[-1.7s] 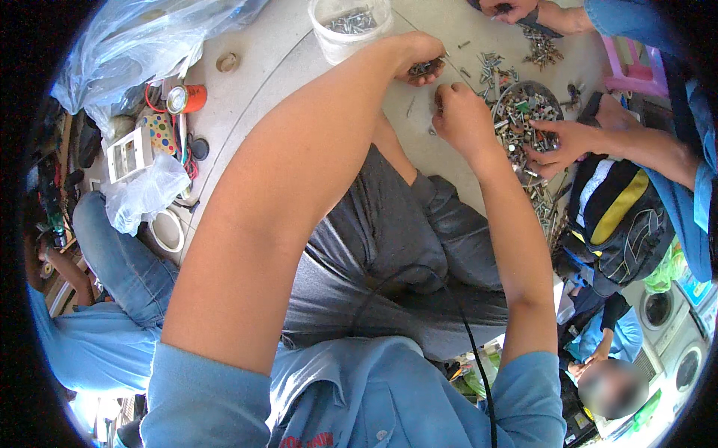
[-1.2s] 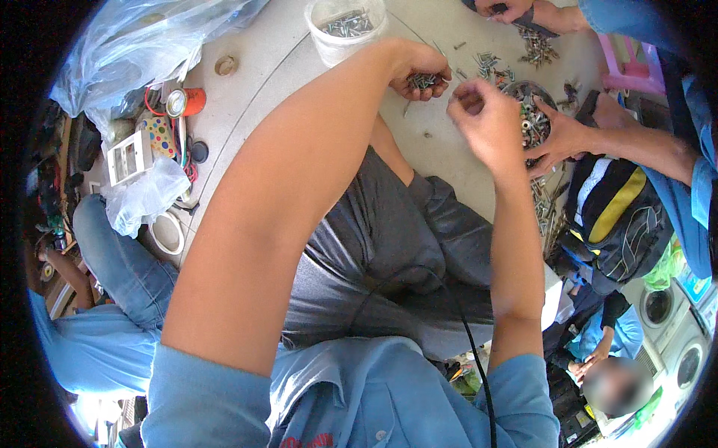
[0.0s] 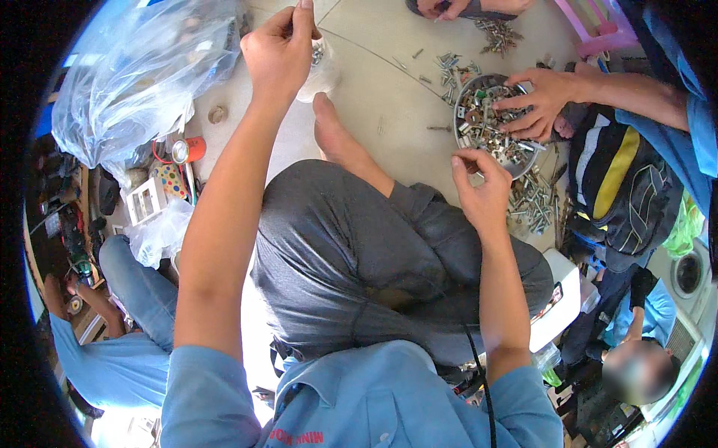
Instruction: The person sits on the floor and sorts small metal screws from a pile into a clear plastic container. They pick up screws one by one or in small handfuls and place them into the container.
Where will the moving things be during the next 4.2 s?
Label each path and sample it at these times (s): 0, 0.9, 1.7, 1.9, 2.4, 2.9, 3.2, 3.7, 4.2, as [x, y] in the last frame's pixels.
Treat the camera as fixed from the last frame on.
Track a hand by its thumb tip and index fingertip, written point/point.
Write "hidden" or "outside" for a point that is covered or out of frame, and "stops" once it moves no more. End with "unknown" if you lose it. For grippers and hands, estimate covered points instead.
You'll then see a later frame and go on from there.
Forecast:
left hand: [301, 2]/[305, 31] outside outside outside/[377, 2] [392, 39]/[401, 48] [405, 41]/[423, 48] [392, 46]/[407, 51] [401, 48]/[414, 54] [384, 47]/[397, 52]
right hand: [456, 160]/[460, 155] [486, 50]/[486, 39] [457, 53]/[454, 45] [453, 63]/[451, 55] [464, 52]/[466, 46] [445, 66]/[454, 61] [438, 59]/[440, 54] [434, 59]/[435, 55] [431, 74]/[441, 68]

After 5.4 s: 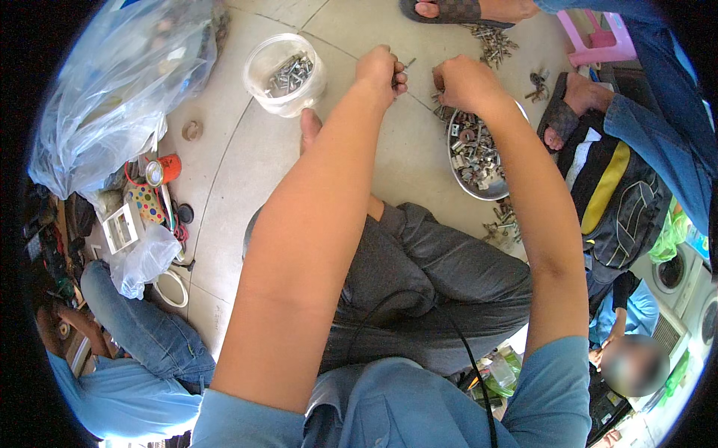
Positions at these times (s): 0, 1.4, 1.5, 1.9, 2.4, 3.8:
handful of silver screws: [396, 81] [408, 91] [405, 91] [405, 86] hidden [405, 89]
left hand: [387, 47]/[393, 58] [406, 61]/[416, 71] [406, 58]/[412, 69] stops
right hand: [445, 93]/[443, 81] [440, 65]/[441, 61] [449, 71]/[453, 67] [449, 80]/[458, 71] [447, 87]/[445, 81] [452, 87]/[455, 79]

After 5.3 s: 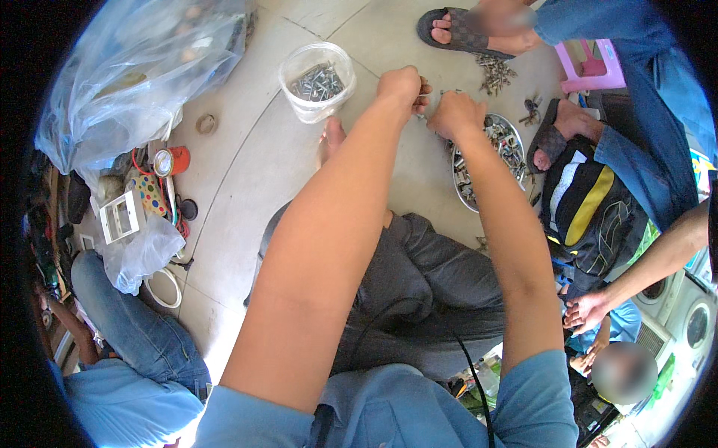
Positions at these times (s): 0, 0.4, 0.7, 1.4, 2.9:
handful of silver screws: [420, 101] [426, 98] [416, 101] [451, 150] [460, 221]
left hand: [414, 70]/[422, 81] [416, 67]/[426, 79] [410, 71]/[419, 82] [448, 119]/[469, 124] [451, 185]/[482, 200]
right hand: [439, 121]/[444, 110] [424, 118]/[430, 114] [420, 118]/[425, 113] [476, 165]/[470, 146] [434, 126]/[431, 116]

